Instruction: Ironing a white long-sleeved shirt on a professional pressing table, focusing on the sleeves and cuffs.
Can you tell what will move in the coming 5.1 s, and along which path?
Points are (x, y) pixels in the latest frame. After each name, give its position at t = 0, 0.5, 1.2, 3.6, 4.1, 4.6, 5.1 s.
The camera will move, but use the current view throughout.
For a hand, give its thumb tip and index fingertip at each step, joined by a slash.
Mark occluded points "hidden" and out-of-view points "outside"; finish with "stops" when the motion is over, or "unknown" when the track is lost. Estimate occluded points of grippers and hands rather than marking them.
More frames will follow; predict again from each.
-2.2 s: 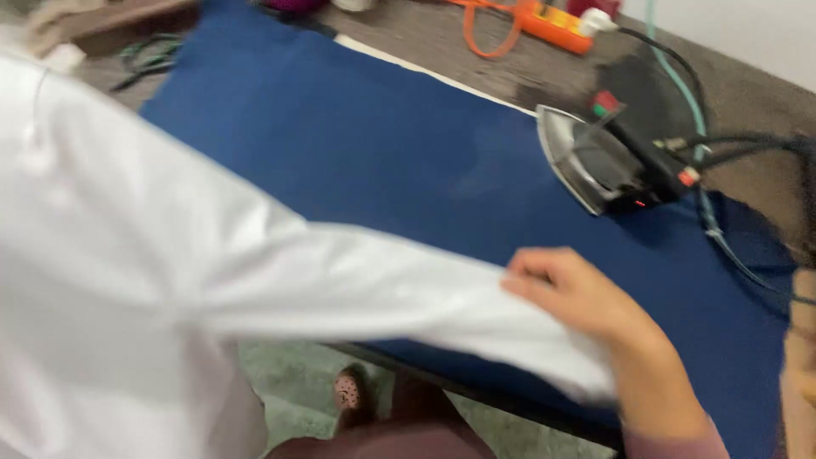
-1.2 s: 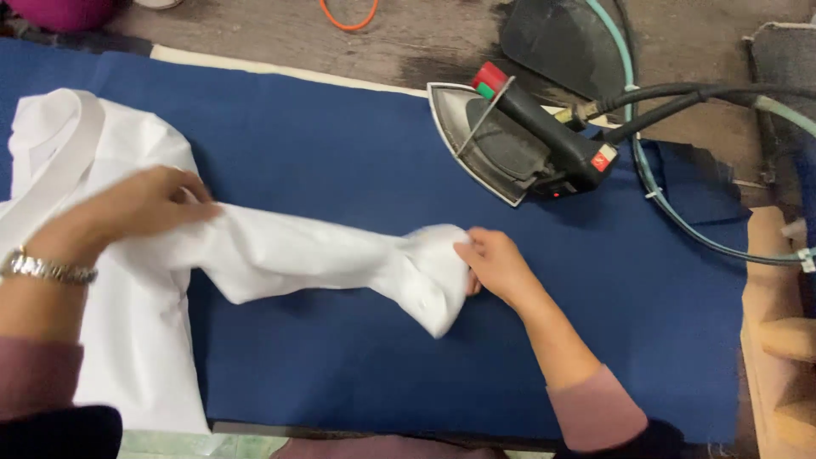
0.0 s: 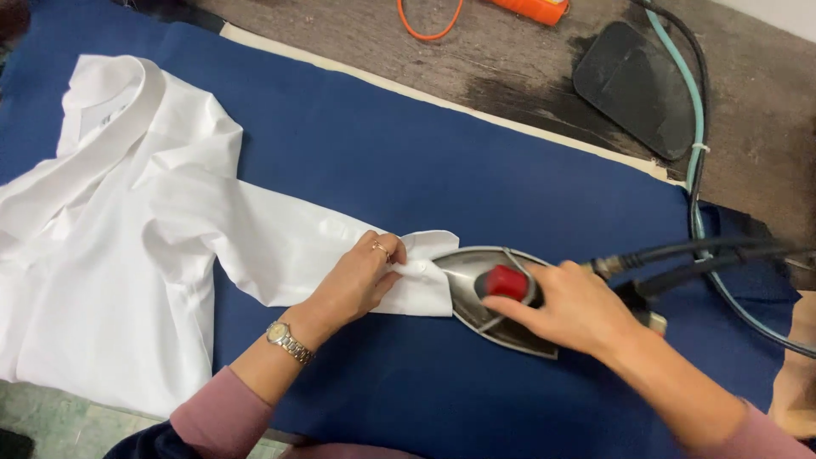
white long-sleeved shirt: (179, 242) (182, 237) (177, 241) (287, 255) (272, 247) (268, 259) (256, 250)
steam iron: (529, 303) (509, 274) (553, 240) (596, 184) stops
left hand: (394, 279)/(399, 265) (408, 287)/(415, 284) (317, 301)/(320, 294) (119, 47)/(122, 75) (257, 171)/(273, 141) (256, 155)/(245, 133) (334, 221)/(342, 197)
right hand: (483, 300)/(525, 305) (451, 285)/(498, 283) (509, 204)/(550, 225) (710, 395)/(668, 382) (664, 409)/(668, 400) (563, 350)/(574, 327) (502, 325)/(521, 297)

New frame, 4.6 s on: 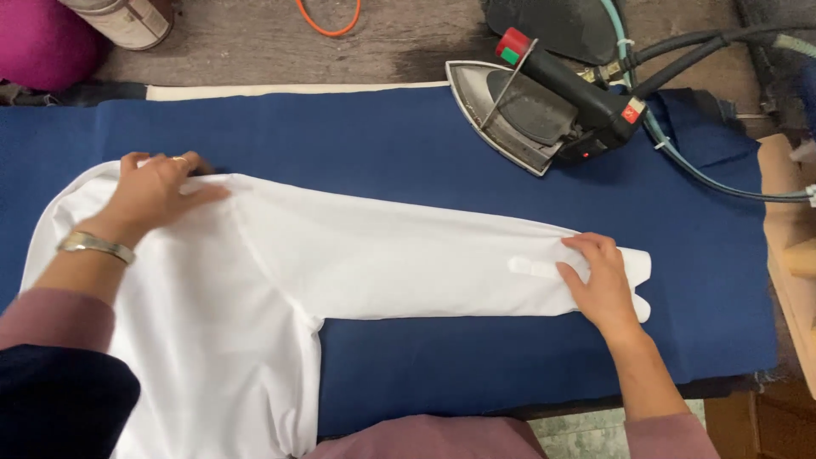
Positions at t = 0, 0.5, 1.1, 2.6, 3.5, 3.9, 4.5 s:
white long-sleeved shirt: (268, 280) (253, 276) (280, 286) (265, 297) (263, 290) (258, 289) (259, 285)
steam iron: (539, 107) (539, 107) (540, 109) (341, 238) (515, 267) (468, 249) (334, 213)
left hand: (222, 194)/(204, 178) (316, 228)/(315, 203) (299, 240)/(278, 186) (213, 224)/(218, 209) (177, 216)/(208, 205) (181, 217)/(208, 205) (166, 216)/(182, 210)
right hand: (562, 265)/(565, 241) (499, 263)/(506, 231) (561, 99)/(584, 65) (273, 231)/(322, 245) (474, 293)/(513, 285) (416, 245)/(463, 257) (268, 203)/(332, 205)

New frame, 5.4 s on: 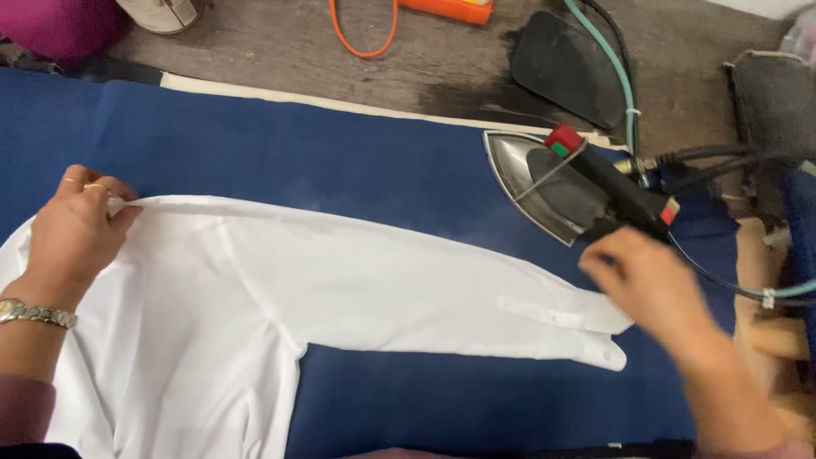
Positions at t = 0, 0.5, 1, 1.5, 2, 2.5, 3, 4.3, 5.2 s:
white long-sleeved shirt: (255, 300) (95, 281) (115, 96) (272, 255) (290, 262) (288, 264) (281, 265) stops
steam iron: (576, 189) (576, 189) (576, 189) (576, 189) (576, 189) (583, 196) (565, 277) (342, 353) (571, 221)
right hand: (588, 262)/(589, 250) (511, 279)/(510, 270) (784, 249)/(798, 242) (657, 377)/(642, 351) (496, 326)/(503, 294) (588, 185)/(597, 179) (540, 260)/(589, 280) (289, 412)/(350, 373) (537, 187)/(576, 214)

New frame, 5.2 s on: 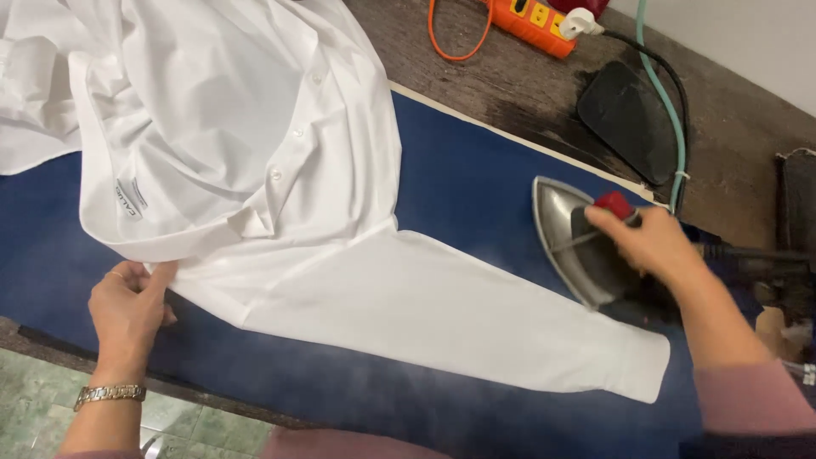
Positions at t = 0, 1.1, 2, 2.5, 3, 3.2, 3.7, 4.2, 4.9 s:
white long-sleeved shirt: (325, 223) (107, 224) (250, 296) (355, 285) (363, 289) (362, 290) (372, 284) (379, 284) (391, 294)
steam iron: (609, 252) (617, 217) stops
right hand: (586, 212)/(617, 246) (527, 335)/(524, 327) (721, 421)/(705, 410) (664, 404)/(659, 407) (582, 341)/(576, 336) (514, 333)/(513, 323) (510, 330)/(511, 323) (594, 353)/(602, 345) (567, 350)/(588, 333)

